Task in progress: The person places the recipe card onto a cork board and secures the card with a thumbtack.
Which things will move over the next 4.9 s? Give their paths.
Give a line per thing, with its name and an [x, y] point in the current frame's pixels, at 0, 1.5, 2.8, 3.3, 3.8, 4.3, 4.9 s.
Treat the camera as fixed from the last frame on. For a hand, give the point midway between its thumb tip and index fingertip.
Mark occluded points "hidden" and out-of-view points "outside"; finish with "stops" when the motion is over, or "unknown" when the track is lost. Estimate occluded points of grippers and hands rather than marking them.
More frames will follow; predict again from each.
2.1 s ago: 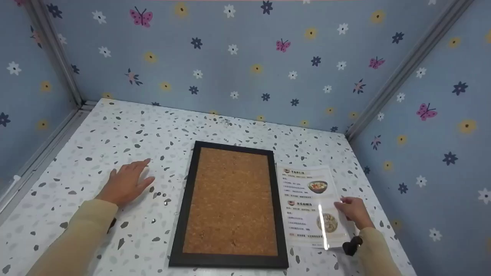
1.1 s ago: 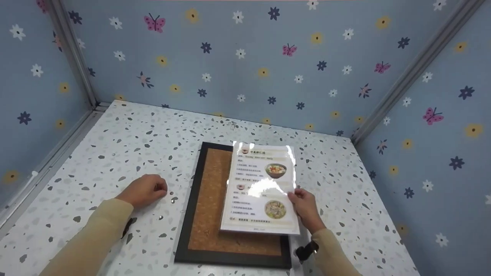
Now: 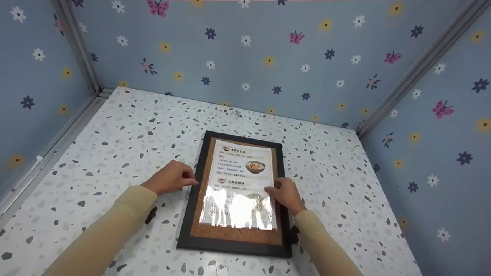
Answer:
left hand: [190, 180] [207, 190] [205, 194] [205, 190] [207, 186] [207, 190] [207, 193]
right hand: [263, 183] [249, 182] [249, 182] unknown

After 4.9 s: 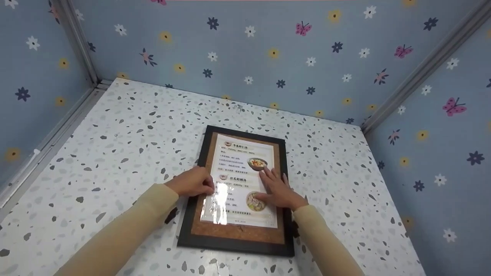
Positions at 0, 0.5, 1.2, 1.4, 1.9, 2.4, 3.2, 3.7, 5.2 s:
metal thumbtack: hidden hidden hidden hidden [175, 185] [178, 184] [192, 172] [205, 160] hidden
left hand: [208, 190] [208, 190] [205, 187] [205, 185] [181, 175] [171, 182] [185, 169] [200, 158] [213, 140]

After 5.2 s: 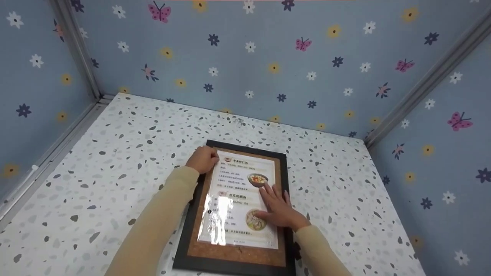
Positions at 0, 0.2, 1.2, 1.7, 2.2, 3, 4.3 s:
left hand: [213, 155] [214, 155] [215, 152] [216, 152] [216, 152] [214, 150] [154, 215]

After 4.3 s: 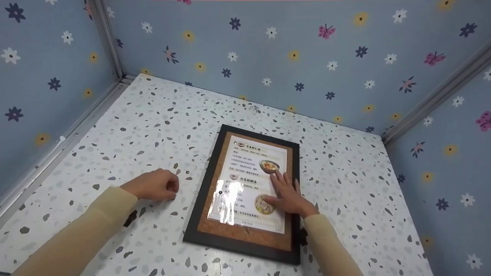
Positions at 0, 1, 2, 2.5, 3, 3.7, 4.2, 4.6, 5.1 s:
metal thumbtack: [173, 196] [178, 188] [261, 203] hidden hidden hidden hidden hidden hidden
left hand: [168, 190] [174, 187] [255, 199] [269, 209] [274, 210] stops

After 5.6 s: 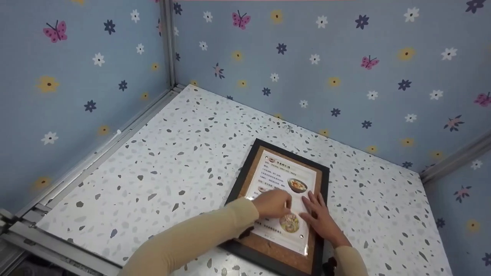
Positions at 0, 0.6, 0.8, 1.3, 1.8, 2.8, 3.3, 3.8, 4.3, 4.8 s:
metal thumbtack: [222, 177] [217, 174] [216, 173] [242, 167] [250, 163] [293, 169] hidden hidden hidden hidden
left hand: [282, 206] [211, 170] [210, 170] [236, 163] [245, 160] [290, 165] [301, 168] stops

